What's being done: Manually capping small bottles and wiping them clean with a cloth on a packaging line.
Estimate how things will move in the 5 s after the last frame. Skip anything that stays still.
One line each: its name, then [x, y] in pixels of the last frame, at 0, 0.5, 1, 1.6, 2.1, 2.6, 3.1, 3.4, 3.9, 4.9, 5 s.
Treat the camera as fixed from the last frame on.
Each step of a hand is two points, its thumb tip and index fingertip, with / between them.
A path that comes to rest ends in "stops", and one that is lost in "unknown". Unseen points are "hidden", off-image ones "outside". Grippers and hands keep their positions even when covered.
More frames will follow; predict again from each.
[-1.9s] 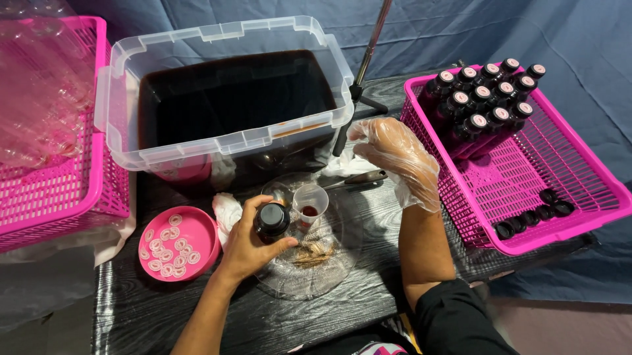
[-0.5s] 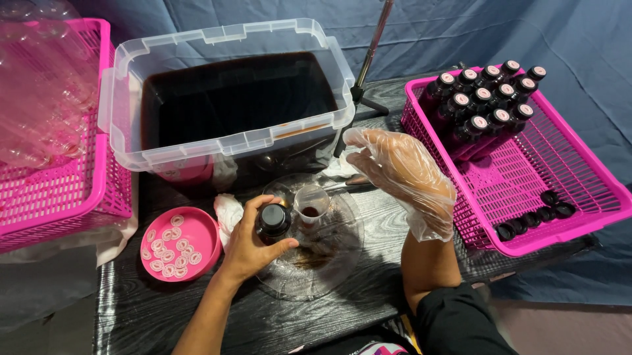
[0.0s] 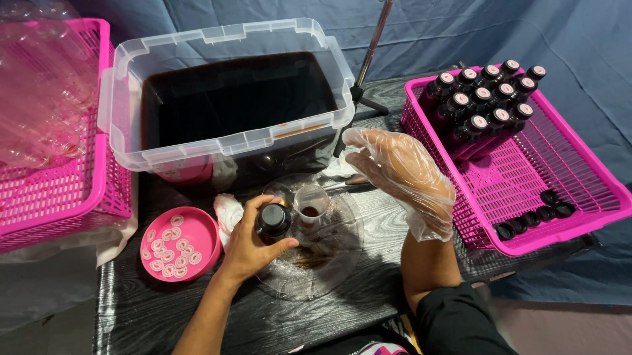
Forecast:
left hand: [298, 246]/[272, 199] [298, 246]/[272, 199] [299, 246]/[273, 198] [297, 248]/[273, 197] [244, 229]/[245, 189] [157, 238]/[152, 225] [204, 230]/[206, 215] [209, 231]/[205, 214] [215, 234]/[208, 216] [219, 234]/[216, 216] [220, 234]/[217, 216]
right hand: [351, 161]/[345, 143] [352, 161]/[347, 144] [348, 153]/[347, 138] [295, 187]/[297, 177] [289, 205]/[287, 192] [287, 213]/[286, 194] [284, 211]/[290, 191] [283, 208]/[293, 188] [281, 205]/[289, 189] [279, 204]/[297, 195] [276, 205]/[295, 197]

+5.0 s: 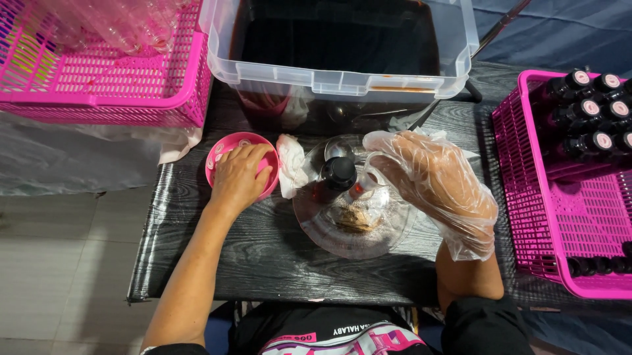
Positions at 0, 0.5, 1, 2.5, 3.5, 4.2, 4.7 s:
round pink sticker: hidden hidden hidden [369, 162] [350, 167] stops
left hand: [270, 170]/[272, 152] [268, 166]/[269, 156] [268, 158]/[265, 156] [364, 172]/[359, 175] [347, 162]/[341, 168] [347, 161]/[337, 166] [344, 159]/[335, 163]
right hand: [357, 156]/[378, 154] [361, 157]/[385, 151] [361, 158]/[383, 142] [372, 162]/[378, 153] [390, 136]/[400, 126] [381, 146]/[385, 135] [376, 151]/[380, 138]

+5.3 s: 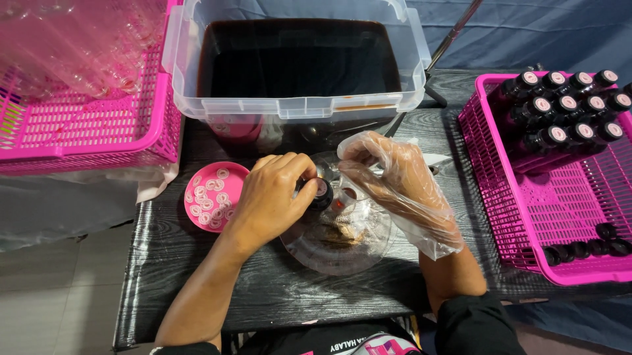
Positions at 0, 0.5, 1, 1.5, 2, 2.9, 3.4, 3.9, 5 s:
left hand: [316, 182]/[309, 182] [312, 188]/[310, 168] [315, 193]/[311, 168] [308, 193]/[306, 165] [306, 193]/[307, 168] [300, 194]/[305, 168] [301, 192]/[306, 168] [302, 193]/[307, 168] [306, 196]/[308, 167]
right hand: [339, 176]/[339, 163] [322, 174]/[318, 169] [319, 174]/[316, 174] [311, 181]/[327, 173] [310, 178]/[325, 177] [330, 172]/[334, 169] [320, 185]/[322, 181] [319, 183]/[321, 180] [327, 165]/[341, 170]

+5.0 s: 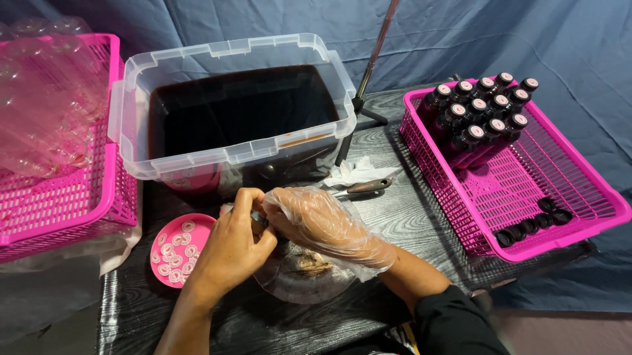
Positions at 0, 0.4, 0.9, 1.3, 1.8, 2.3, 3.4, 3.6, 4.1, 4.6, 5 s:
dark filled bottle with black cap: [266, 226] [267, 227] [274, 230] [272, 229] [270, 229] [271, 229] [274, 232] stops
left hand: [267, 233]/[265, 205] [273, 240]/[267, 204] [275, 240]/[269, 208] [278, 240]/[267, 205] [275, 240]/[268, 203] [278, 241]/[270, 205] [293, 242]/[274, 193] [288, 249]/[275, 192] [285, 256]/[274, 193] [287, 254]/[277, 194] [288, 253]/[268, 207]
right hand: [279, 201]/[293, 202] [274, 220]/[280, 217] [281, 218]/[283, 220] [275, 207]/[281, 211] [279, 222]/[280, 215] [279, 222]/[284, 221] [277, 238]/[278, 219] [274, 236]/[279, 220] [271, 217]/[269, 212] [281, 213]/[283, 220] [275, 218]/[269, 214]

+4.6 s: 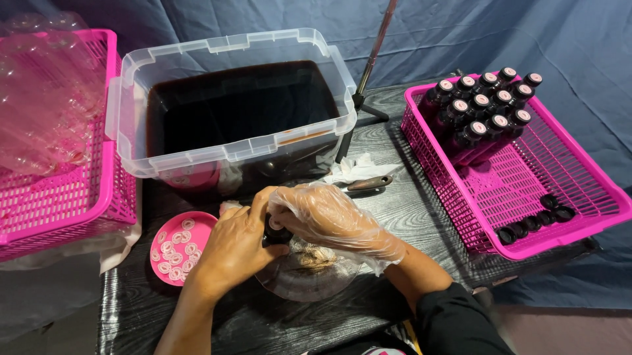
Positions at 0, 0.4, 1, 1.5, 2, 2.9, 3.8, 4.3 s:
left hand: [287, 252]/[276, 192] [288, 251]/[267, 205] [286, 251]/[274, 194] [288, 250]/[265, 204] [287, 250]/[272, 204] stops
right hand: [280, 211]/[282, 218] [274, 215]/[268, 212] [280, 214]/[282, 215] [272, 208]/[280, 208] [284, 213]/[280, 205] [290, 216]/[281, 208] [281, 213]/[286, 215] [268, 230]/[266, 206]

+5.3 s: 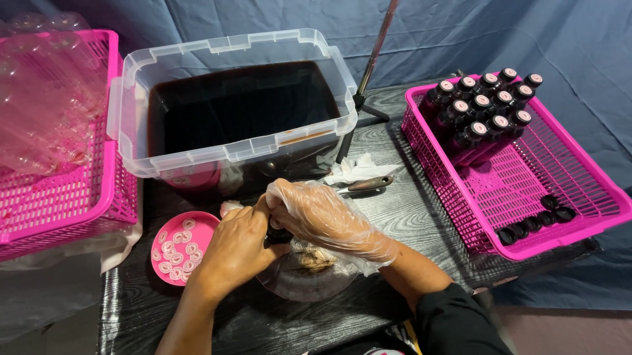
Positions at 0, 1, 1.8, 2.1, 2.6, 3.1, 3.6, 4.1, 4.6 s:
dark filled bottle with black cap: [278, 233] [258, 242] [288, 237] [338, 204] [502, 129] [517, 167] [526, 162] [522, 122] [525, 115]
round pink sticker: hidden [256, 226] [283, 225] [334, 190] [512, 105] [536, 147] [537, 145] [539, 104] [540, 98]
left hand: [286, 251]/[271, 204] [276, 262]/[265, 197] [278, 263]/[288, 177] [341, 224]/[344, 147] [492, 150]/[512, 84] [521, 178]/[533, 138] [534, 172]/[532, 136] [509, 203]/[526, 176] [506, 217]/[519, 197]
right hand: [266, 229]/[276, 213] [263, 237]/[259, 215] [292, 255]/[281, 208] [338, 219]/[331, 184] [500, 137]/[508, 95] [523, 185]/[524, 145] [501, 181]/[509, 150] [492, 134]/[519, 112] [494, 127]/[521, 109]

